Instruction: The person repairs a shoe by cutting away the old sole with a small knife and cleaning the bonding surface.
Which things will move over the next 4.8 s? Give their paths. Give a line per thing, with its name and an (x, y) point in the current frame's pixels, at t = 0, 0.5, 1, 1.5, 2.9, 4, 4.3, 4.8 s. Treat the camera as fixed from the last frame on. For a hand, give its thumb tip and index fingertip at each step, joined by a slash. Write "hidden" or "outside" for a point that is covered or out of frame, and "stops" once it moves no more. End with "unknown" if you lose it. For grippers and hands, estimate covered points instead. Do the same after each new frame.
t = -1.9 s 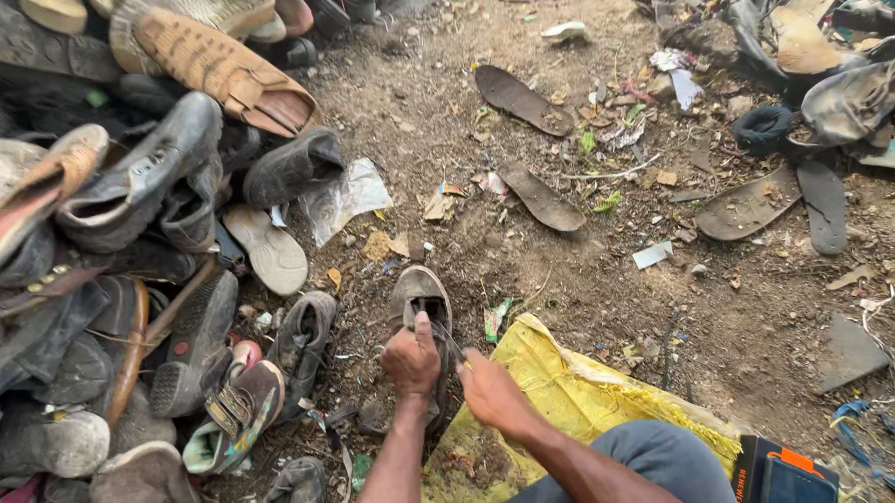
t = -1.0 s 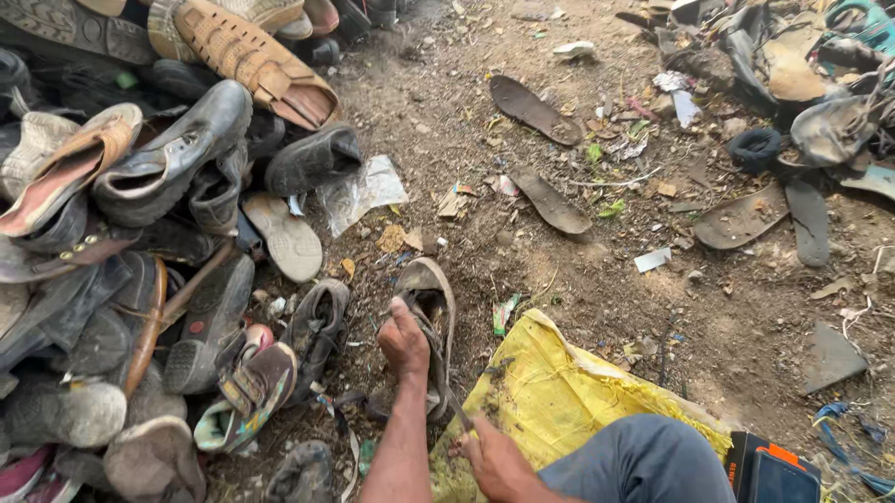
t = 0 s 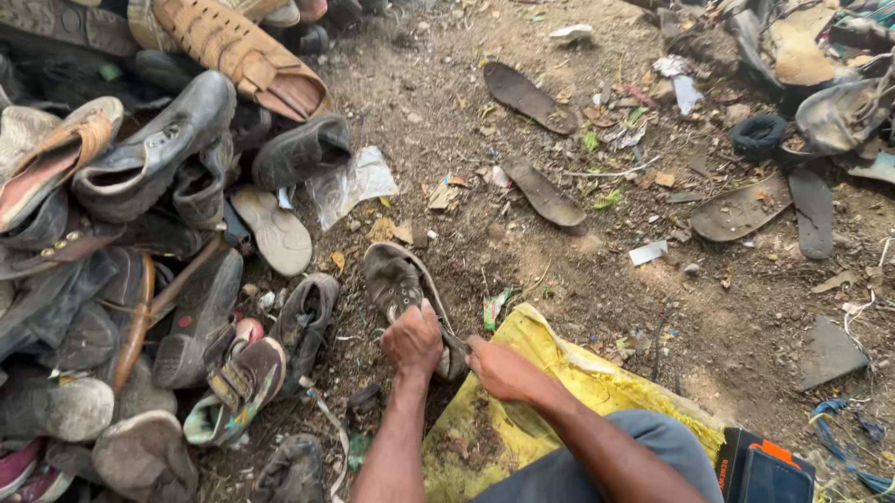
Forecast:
small knife with yellow handle: (457, 345) (467, 381) (465, 401) (471, 380) (477, 379) (470, 345) (469, 358) (454, 353)
grey-brown sneaker with white trim: (408, 298) (409, 291) (408, 299) (405, 301) (395, 312) (382, 292) stops
left hand: (424, 302)/(425, 324) (422, 299)/(422, 320) (408, 304)/(411, 325) (430, 354)/(430, 335) (452, 371)/(444, 355) (462, 328)/(446, 323) (461, 316)/(445, 315) (451, 307)/(441, 306)
right hand: (471, 364)/(478, 357) (471, 399)/(479, 392) (473, 425)/(478, 409) (479, 395)/(487, 395) (494, 399)/(498, 396) (475, 353)/(480, 356) (476, 374)/(479, 381) (455, 366)/(456, 371)

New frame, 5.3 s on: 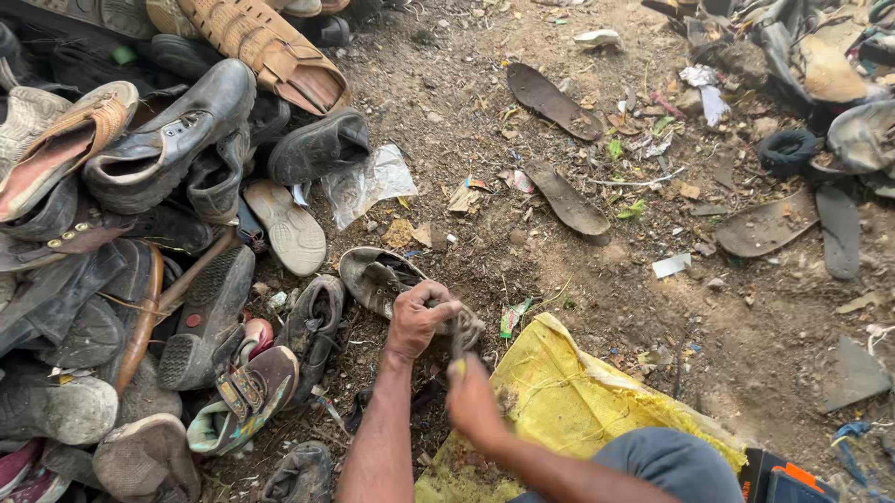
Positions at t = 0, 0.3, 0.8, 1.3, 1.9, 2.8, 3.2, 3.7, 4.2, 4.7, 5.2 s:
small knife with yellow handle: (457, 349) (457, 344) (461, 380) (481, 350) (484, 343) (465, 356) (472, 402) (464, 391) (465, 398) (487, 394) (476, 388)
grey-brown sneaker with white trim: (394, 286) (396, 287) (397, 298) (406, 358) (436, 342) (427, 361) (421, 369) (420, 360) (408, 353) (443, 383) (445, 358)
worn sneaker sole with pale rim: hidden hidden hidden hidden hidden (459, 320) (461, 333) (465, 329) (449, 324) (439, 321) (429, 317)
left hand: (461, 304)/(452, 307) (450, 295)/(447, 299) (472, 348)/(465, 327) (450, 323)/(442, 329) (448, 325)/(437, 323) (442, 329)/(431, 326) (428, 328)/(419, 313) (427, 327)/(425, 317) (393, 324)/(400, 316) (462, 405)/(442, 388) (457, 394)/(447, 381)
right hand: (455, 369)/(452, 379) (451, 367)/(450, 379) (452, 383)/(451, 387) (488, 364)/(491, 369) (487, 351)/(486, 344) (471, 364)/(480, 363) (477, 419)/(481, 418) (467, 410)/(474, 403) (474, 416)/(479, 416) (493, 406)/(498, 399) (479, 398)/(482, 393)

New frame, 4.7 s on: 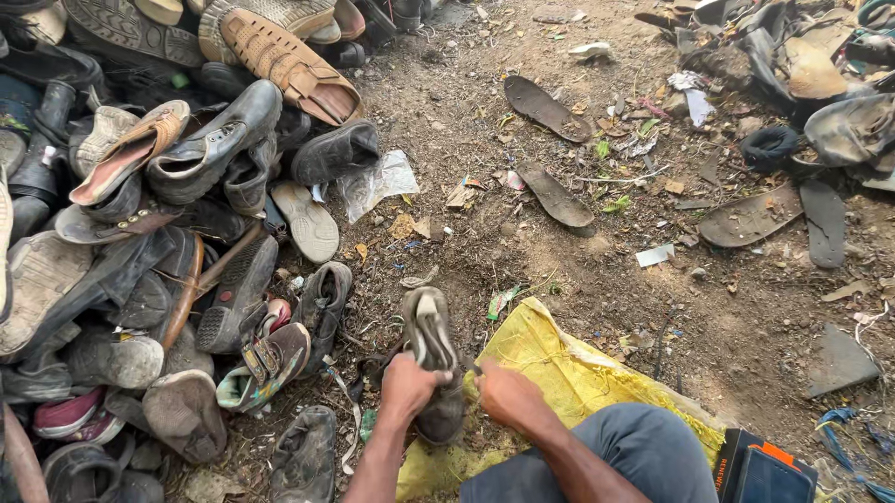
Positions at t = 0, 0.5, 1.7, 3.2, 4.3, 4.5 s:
small knife with yellow handle: (474, 369) (465, 366) (451, 338) (438, 365) (425, 379) (421, 385)
grey-brown sneaker with white trim: (432, 355) (438, 337) (413, 307) (380, 301) (368, 311) (364, 308)
worn sneaker sole with pale rim: (433, 302) (424, 299) (441, 274) (416, 276) stops
left hand: (448, 375)/(432, 360) (448, 370)/(439, 357) (413, 332)/(407, 323) (389, 327)/(385, 321) (378, 327)/(371, 315) (378, 327)/(368, 314)
right hand: (478, 379)/(484, 375) (467, 374)/(472, 371) (457, 354)/(457, 356) (439, 379)/(443, 392) (426, 385)/(431, 398) (420, 396)/(428, 403)

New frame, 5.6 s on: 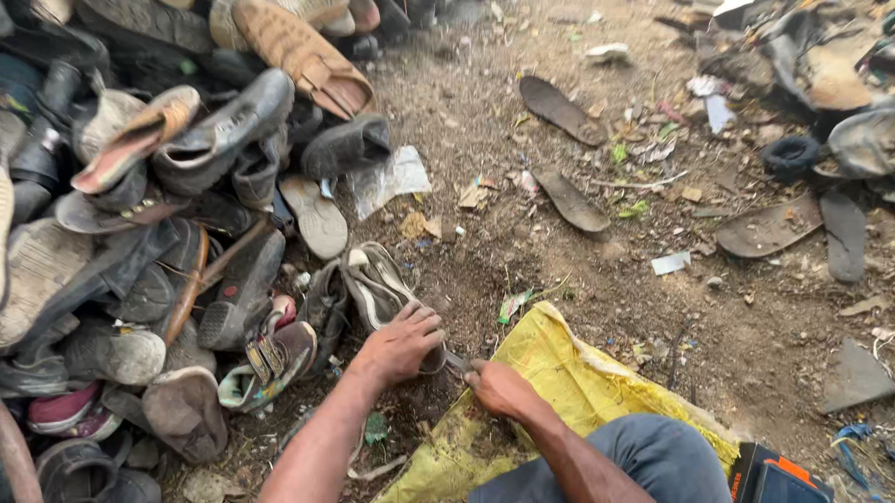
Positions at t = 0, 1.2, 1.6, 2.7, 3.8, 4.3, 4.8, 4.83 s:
small knife with yellow handle: (460, 365) (429, 390) (428, 394) (432, 389) (463, 342) (452, 353) (442, 341) (442, 339)
grey-brown sneaker with white trim: (389, 298) (391, 298) (395, 298) (396, 290) (374, 326) (382, 322) (394, 327) (395, 326)
worn sneaker sole with pale rim: hidden (421, 339) (424, 335) (430, 324) (410, 285) stops
left hand: (430, 355)/(439, 340) (423, 297)/(414, 327) (407, 291)/(406, 319) (393, 280)/(412, 312) (440, 317)/(443, 317) (431, 309)/(431, 303) (416, 292)/(423, 289) (417, 290)/(423, 288)
right hand: (468, 374)/(471, 375) (425, 407)/(429, 424) (423, 419)/(429, 433) (431, 422)/(434, 435) (470, 353)/(471, 358) (447, 372)/(449, 378) (439, 344)/(444, 349) (437, 343)/(442, 347)

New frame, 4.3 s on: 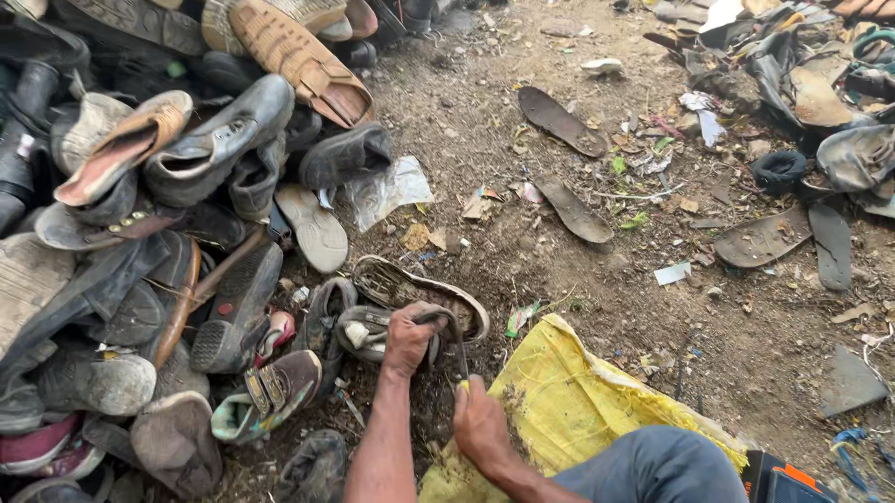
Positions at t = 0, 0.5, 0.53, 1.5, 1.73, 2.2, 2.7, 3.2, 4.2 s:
small knife with yellow handle: (463, 366) (453, 353) (453, 351) (460, 394) (482, 424) (505, 308) (542, 358) (518, 347) (465, 364)
grey-brown sneaker with white trim: (383, 333) (396, 337) (396, 336) (395, 325) (369, 337) (352, 387) (352, 387) (352, 387) (430, 371)
worn sneaker sole with pale rim: (422, 296) (427, 299) (427, 298) (432, 296) (426, 299) (435, 306) (449, 363) hidden hidden
left hand: (445, 320)/(444, 314) (429, 303)/(434, 300) (429, 301)/(434, 299) (403, 282)/(399, 284) (401, 295)/(401, 295) (438, 362)/(407, 356) (423, 366)/(426, 381) outside (392, 377)/(386, 371)
right hand: (460, 386)/(460, 392) (450, 357)/(454, 361) (449, 356)/(453, 359) (462, 423)/(468, 418) (477, 423)/(485, 402) (484, 332)/(492, 327) (534, 370)/(527, 374) (508, 369)/(508, 367) (454, 413)/(461, 394)

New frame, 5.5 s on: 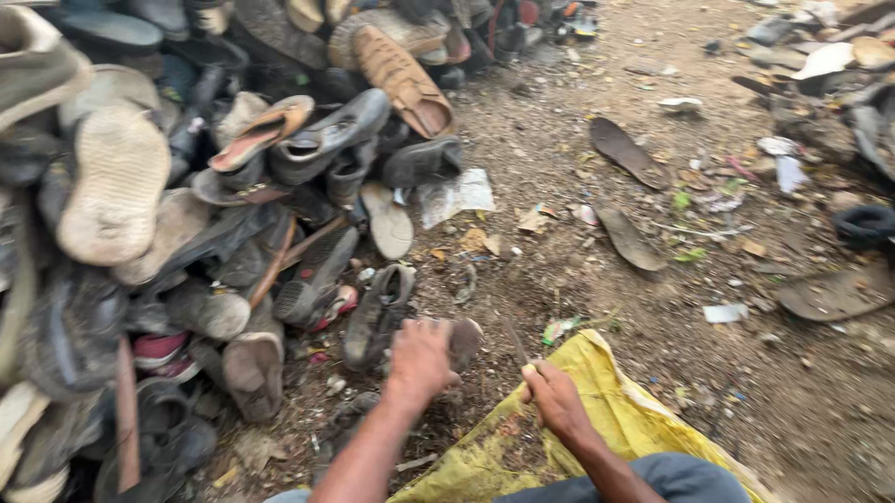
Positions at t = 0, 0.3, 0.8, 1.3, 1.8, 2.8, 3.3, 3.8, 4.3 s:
small knife with yellow handle: (523, 354) (524, 350) (517, 353) (517, 367) (517, 379) (532, 380) (516, 389) (530, 375) (527, 382)
brown and mint velcro child's shoe: (450, 344) (465, 359) (462, 364) (462, 367) (461, 369) (462, 362) (466, 363) (457, 361) (446, 369)
left hand: (451, 376)/(438, 328) (507, 374)/(482, 330) (501, 359)/(491, 333) (501, 353)/(490, 333) (500, 354)/(493, 333) (500, 364)/(498, 345) (505, 362)/(491, 346) (498, 355)/(494, 348) (503, 359)/(490, 362)
right hand: (528, 370)/(523, 381) (534, 372)/(536, 366) (522, 369)/(527, 372) (523, 391)/(525, 391) (519, 407)/(525, 386) (541, 392)/(542, 398) (535, 429)/(530, 397) (542, 395)/(539, 389) (538, 398)/(537, 398)

